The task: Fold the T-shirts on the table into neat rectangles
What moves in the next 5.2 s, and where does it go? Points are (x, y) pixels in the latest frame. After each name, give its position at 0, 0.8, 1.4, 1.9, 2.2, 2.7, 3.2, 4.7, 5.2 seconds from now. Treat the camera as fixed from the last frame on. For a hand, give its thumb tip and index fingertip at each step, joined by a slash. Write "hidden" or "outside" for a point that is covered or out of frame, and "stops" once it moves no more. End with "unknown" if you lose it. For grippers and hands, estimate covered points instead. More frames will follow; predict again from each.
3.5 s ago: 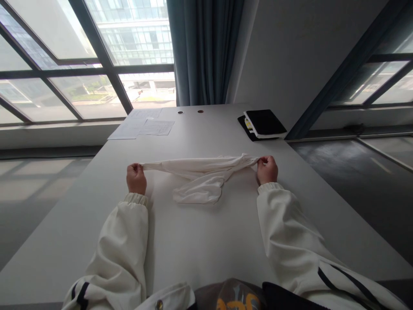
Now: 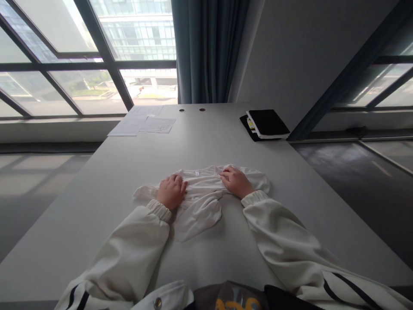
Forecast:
white T-shirt: (201, 195) (202, 183) (201, 170) (203, 169) (200, 168) stops
right hand: (221, 177)/(219, 176) (212, 154)/(215, 150) (220, 149)/(219, 145) (243, 161)/(243, 155) (247, 158)/(250, 151) (247, 159)/(242, 154) (245, 160)/(242, 155) (254, 154)/(253, 154) (253, 155)/(253, 154)

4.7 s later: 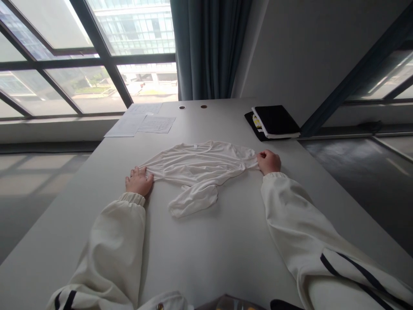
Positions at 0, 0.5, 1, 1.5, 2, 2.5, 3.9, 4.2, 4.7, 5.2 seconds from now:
white T-shirt: (198, 171) (198, 171) (199, 171) (199, 172) (199, 172) (199, 172) (200, 176) (201, 179) (206, 184) (212, 194)
left hand: (151, 174)/(145, 168) (152, 173)/(145, 167) (152, 174)/(145, 167) (152, 173)/(145, 167) (148, 175)/(148, 165) (152, 175)/(147, 167) (196, 213)/(195, 213) (197, 222)/(206, 218) (204, 230)/(212, 229) (208, 241)/(206, 243)
right hand: (259, 156)/(259, 156) (258, 157)/(258, 156) (265, 149)/(265, 150) (263, 153)/(263, 147) (245, 159)/(246, 152) (250, 158)/(255, 152) (214, 193)/(211, 194) (225, 199)/(224, 201) (244, 206)/(237, 208) (247, 203)/(244, 208)

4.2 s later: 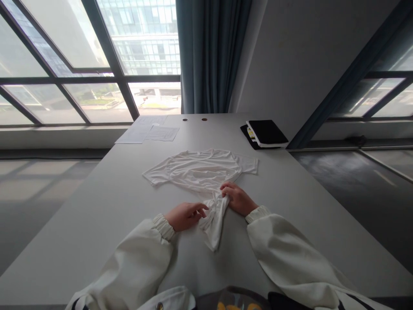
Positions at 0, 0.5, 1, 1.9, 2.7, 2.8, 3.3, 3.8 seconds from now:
white T-shirt: (204, 179) (208, 184) (213, 192) (211, 201) (208, 206) stops
left hand: (201, 216)/(209, 213) (206, 224)/(214, 223) (211, 231)/(209, 233) (177, 217)/(186, 215) (180, 181)/(180, 174) (180, 178)/(178, 170) (175, 168)/(174, 161) (164, 174)/(161, 168)
right hand: (225, 198)/(224, 199) (242, 203)/(235, 205) (245, 202)/(242, 206) (252, 201)/(248, 201) (248, 181)/(241, 175) (244, 180)/(239, 173) (243, 174)/(241, 167) (245, 173)/(246, 169)

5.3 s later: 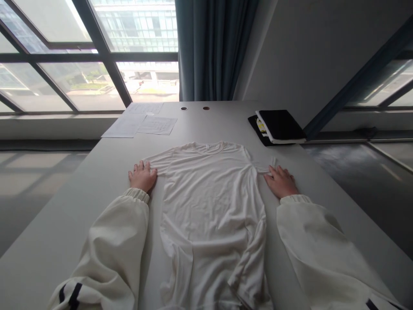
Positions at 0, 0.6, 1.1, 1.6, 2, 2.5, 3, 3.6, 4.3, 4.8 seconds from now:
left hand: (154, 169)/(147, 162) (153, 169)/(146, 163) (153, 169)/(146, 161) (167, 161)/(163, 146) (188, 167)/(189, 158) (184, 166)/(181, 159) (196, 153)/(191, 146) stops
right hand: (263, 171)/(266, 164) (263, 173)/(262, 169) (262, 174)/(264, 168) (261, 174)/(262, 168) (261, 174)/(261, 168) (261, 174)/(262, 168) (258, 173)/(261, 166) (262, 166)/(262, 153) (241, 173)/(237, 167) (253, 170)/(251, 169)

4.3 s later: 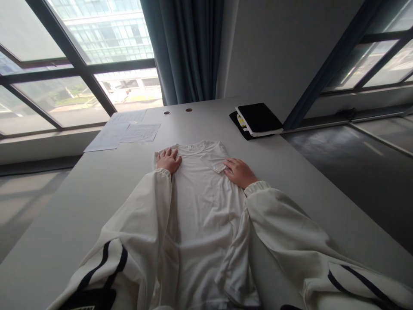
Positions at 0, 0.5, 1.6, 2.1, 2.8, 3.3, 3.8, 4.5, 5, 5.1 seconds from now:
left hand: (181, 157)/(176, 149) (180, 157)/(176, 150) (180, 157)/(176, 150) (180, 157)/(176, 150) (202, 161)/(205, 157) (215, 164)/(216, 162) (224, 172)/(224, 172) (167, 158)/(161, 152) (167, 156)/(163, 149) (167, 155)/(163, 149)
right hand: (226, 170)/(223, 164) (238, 165)/(236, 165) (225, 144)/(221, 144) (225, 147)/(222, 141) (235, 165)/(236, 165) (235, 168)/(226, 161) (233, 166)/(227, 163) (215, 156)/(218, 147) (216, 154)/(216, 145) (215, 153)/(216, 144)

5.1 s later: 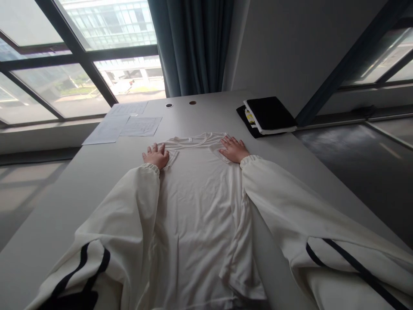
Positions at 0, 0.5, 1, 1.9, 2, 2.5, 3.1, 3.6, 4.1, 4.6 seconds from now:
white T-shirt: (199, 205) (196, 201) (197, 207) (198, 212) (198, 213) (200, 214) (199, 222) (201, 221) (200, 232) (200, 224)
left hand: (168, 151)/(164, 144) (154, 152)/(153, 143) (170, 275)/(179, 249) (136, 283)/(135, 285) (134, 286)/(134, 288) (138, 300)/(141, 297) (127, 307)/(128, 307) (124, 309)/(131, 309) outside (166, 275)/(170, 250)
right hand: (219, 150)/(220, 141) (232, 151)/(229, 143) (236, 234)/(231, 232) (279, 248)/(282, 250) (280, 252)/(284, 253) (274, 268)/(258, 253) (310, 293)/(298, 295) (308, 293)/(308, 299) (308, 292)/(302, 295) (253, 276)/(245, 247)

